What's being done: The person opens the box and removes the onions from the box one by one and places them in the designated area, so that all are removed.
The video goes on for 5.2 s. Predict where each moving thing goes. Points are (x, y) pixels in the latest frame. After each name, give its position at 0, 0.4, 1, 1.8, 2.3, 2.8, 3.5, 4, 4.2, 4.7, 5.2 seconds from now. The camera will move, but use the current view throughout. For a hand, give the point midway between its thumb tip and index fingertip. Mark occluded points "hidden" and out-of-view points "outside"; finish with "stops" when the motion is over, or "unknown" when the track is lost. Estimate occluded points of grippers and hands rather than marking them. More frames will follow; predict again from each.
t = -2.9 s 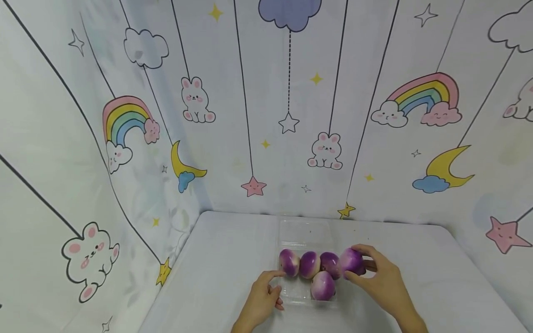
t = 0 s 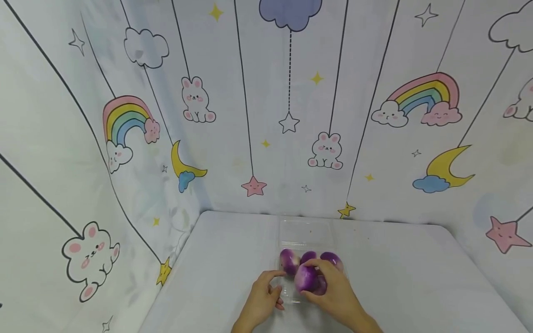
left hand: (285, 283) (286, 283) (286, 282) (286, 282) (286, 282) (285, 283) (285, 281) (285, 280) (284, 278) (279, 265) (277, 242)
right hand: (306, 282) (304, 283) (301, 282) (300, 284) (300, 285) (301, 286) (303, 284) (309, 276) (317, 271) (345, 249) (353, 247)

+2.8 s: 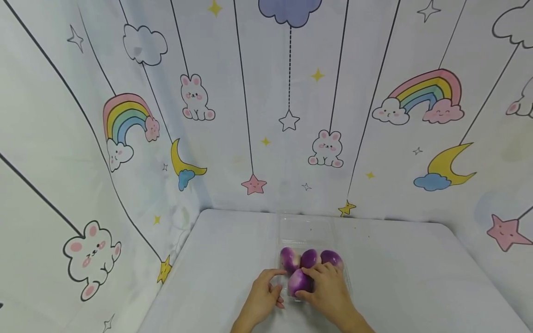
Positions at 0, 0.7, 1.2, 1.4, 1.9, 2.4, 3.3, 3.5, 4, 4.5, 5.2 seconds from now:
left hand: (286, 281) (286, 279) (285, 278) (284, 276) (279, 263) (278, 240) (282, 238) stops
right hand: (301, 284) (303, 282) (309, 274) (317, 269) (345, 247) (353, 245) (348, 247) stops

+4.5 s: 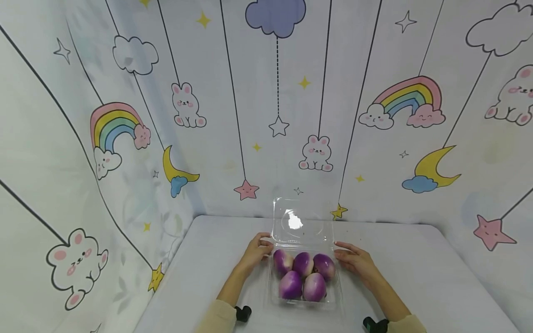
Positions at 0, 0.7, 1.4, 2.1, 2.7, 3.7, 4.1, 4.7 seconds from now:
left hand: (274, 242) (275, 244) (273, 252) (272, 252) (269, 259) (270, 296) stops
right hand: (339, 250) (338, 251) (340, 255) (343, 258) (345, 271) (348, 307) stops

